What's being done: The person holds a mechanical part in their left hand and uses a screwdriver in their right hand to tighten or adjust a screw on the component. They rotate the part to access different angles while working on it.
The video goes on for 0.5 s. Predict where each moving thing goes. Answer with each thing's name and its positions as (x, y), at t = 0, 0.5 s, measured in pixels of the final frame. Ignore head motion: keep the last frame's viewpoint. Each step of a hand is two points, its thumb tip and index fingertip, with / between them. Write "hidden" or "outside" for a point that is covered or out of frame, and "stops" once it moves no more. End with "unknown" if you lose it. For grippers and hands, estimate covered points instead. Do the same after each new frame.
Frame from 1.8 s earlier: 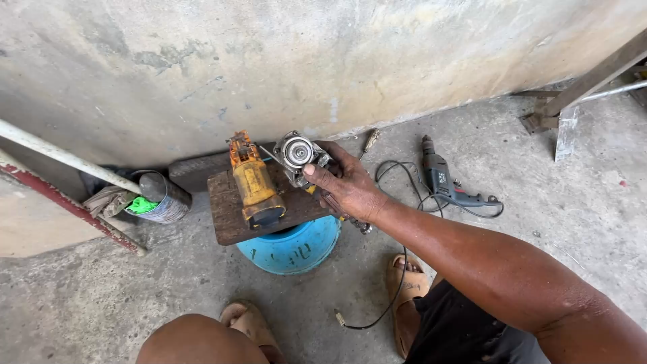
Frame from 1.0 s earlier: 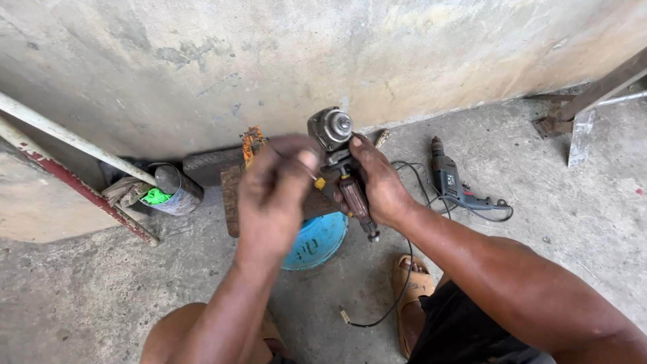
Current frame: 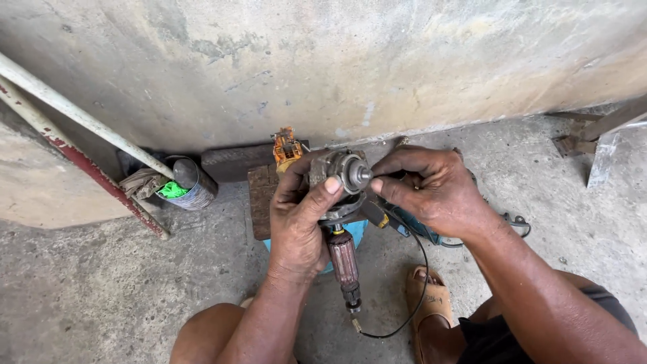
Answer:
grinder gear head with armature: (337, 214) (316, 207)
long screwdriver with black and yellow handle: (369, 207) (349, 193)
left hand: (340, 182)/(325, 157) (297, 166)/(306, 169)
right hand: (371, 182)/(369, 175) (367, 221)/(383, 202)

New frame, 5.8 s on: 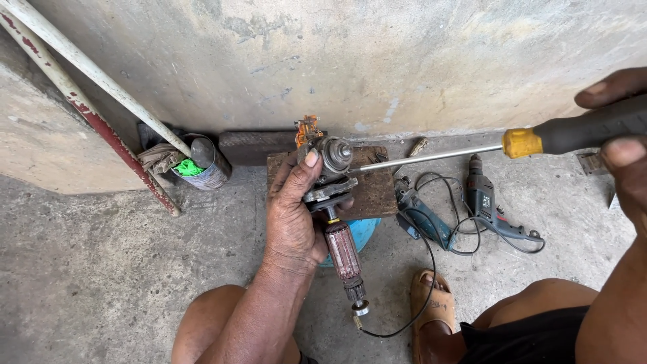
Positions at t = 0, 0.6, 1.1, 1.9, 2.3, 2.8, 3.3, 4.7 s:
grinder gear head with armature: (330, 200) (329, 200) (330, 199) (335, 200) (350, 207) stops
long screwdriver with black and yellow handle: (520, 144) (517, 138) (521, 136) (564, 134) (408, 147) (284, 177) (287, 178) (282, 175)
left hand: (315, 159)/(317, 152) (315, 158)/(320, 151) (316, 157)/(319, 150) (318, 155)/(326, 149) (332, 168)/(348, 152) (358, 169)/(348, 149) (369, 174)/(353, 151) (364, 172)/(349, 149)
right hand: (607, 138)/(610, 143) (617, 112)/(614, 81) (633, 107)/outside (640, 110)/(618, 115) (455, 136)/(463, 133) (382, 187)/(386, 180) (386, 189)/(387, 181) (380, 189)/(383, 180)

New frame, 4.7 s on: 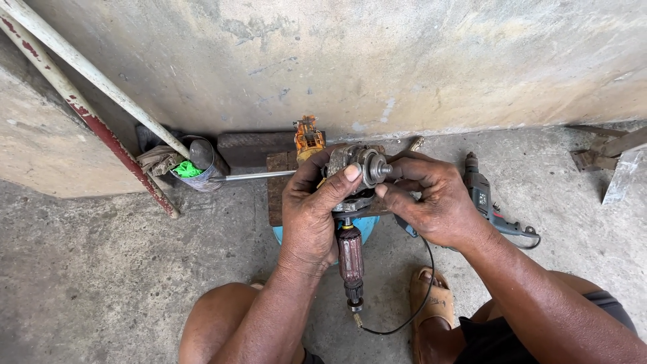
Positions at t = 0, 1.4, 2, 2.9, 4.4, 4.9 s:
right hand: (377, 186)/(380, 178) (377, 184)/(381, 181) (378, 189)/(379, 181) (375, 185)/(381, 181) (378, 184)/(386, 142) (377, 188)/(385, 141)

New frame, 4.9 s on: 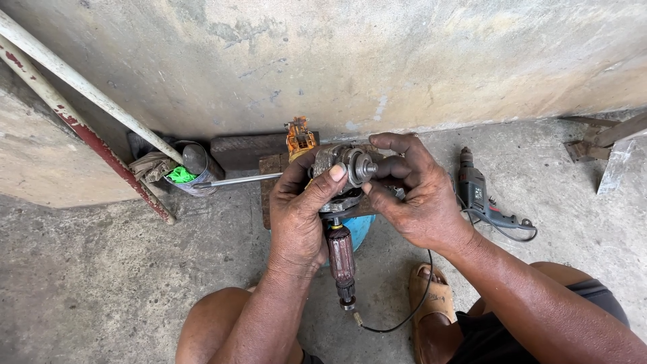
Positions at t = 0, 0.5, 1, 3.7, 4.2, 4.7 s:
grinder gear head with armature: (338, 207) (338, 203) (292, 191) (311, 236) (297, 222) (268, 227)
long screwdriver with black and yellow handle: (268, 176) (269, 181) (272, 164) (303, 201) (281, 189) (245, 197)
left hand: (346, 169)/(332, 149) (336, 162)/(328, 149) (274, 146)/(276, 145) (280, 193)/(301, 184) (263, 176)/(285, 165) (226, 185)/(247, 175)
right hand: (370, 188)/(375, 141) (360, 182)/(364, 150) (403, 169)/(403, 177) unknown

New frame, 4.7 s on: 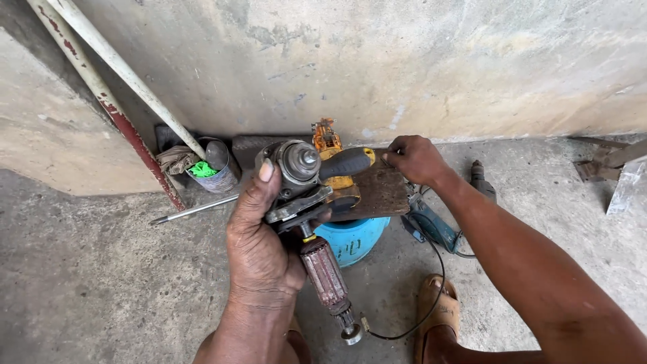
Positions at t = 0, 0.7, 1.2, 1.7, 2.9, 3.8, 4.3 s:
grinder gear head with armature: (302, 212) (361, 212) (364, 209) (364, 219) (352, 207) (336, 199) (344, 199)
long screwdriver with black and yellow handle: (283, 183) (357, 182) (509, 132) (569, 201) (530, 220) (471, 231) (472, 232)
left hand: (268, 169)/(284, 162) (351, 169)/(363, 172) (349, 167)/(362, 152) (342, 166)/(360, 163) (350, 165)/(338, 150) (353, 168)/(335, 150) (359, 164)/(341, 147)
right hand: (385, 155)/(390, 157) (413, 185)/(399, 170) (557, 137)/(578, 124) (613, 215)/(606, 204) (594, 257)/(567, 207) (479, 256)/(484, 224) (469, 260)/(472, 221)

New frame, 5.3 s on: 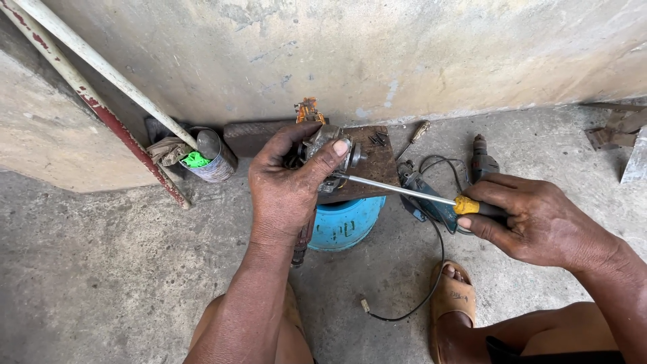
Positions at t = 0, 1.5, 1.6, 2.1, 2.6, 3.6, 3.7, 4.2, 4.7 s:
grinder gear head with armature: (327, 180) (326, 179) (326, 179) (327, 179) (329, 181) (343, 192) (347, 194) (378, 190) (381, 179)
long screwdriver with black and yellow handle: (465, 205) (463, 197) (461, 198) (460, 199) (466, 199) (484, 186) (497, 190) (433, 197) (431, 197)
left hand: (341, 145)/(322, 128) (333, 141)/(315, 126) (332, 142)/(316, 127) (331, 143)/(316, 127) (338, 144)/(321, 131) (332, 139)/(332, 149) (337, 141)/(336, 149) (387, 160)/(358, 152) (398, 162)/(363, 148)
right hand: (463, 224)/(463, 205) (468, 212)/(465, 191) (462, 218)/(469, 192) (459, 218)/(478, 189) (455, 219)/(474, 188) (469, 185)/(464, 175) (464, 194)/(467, 185) (392, 190)/(399, 189) (400, 186)/(401, 188)

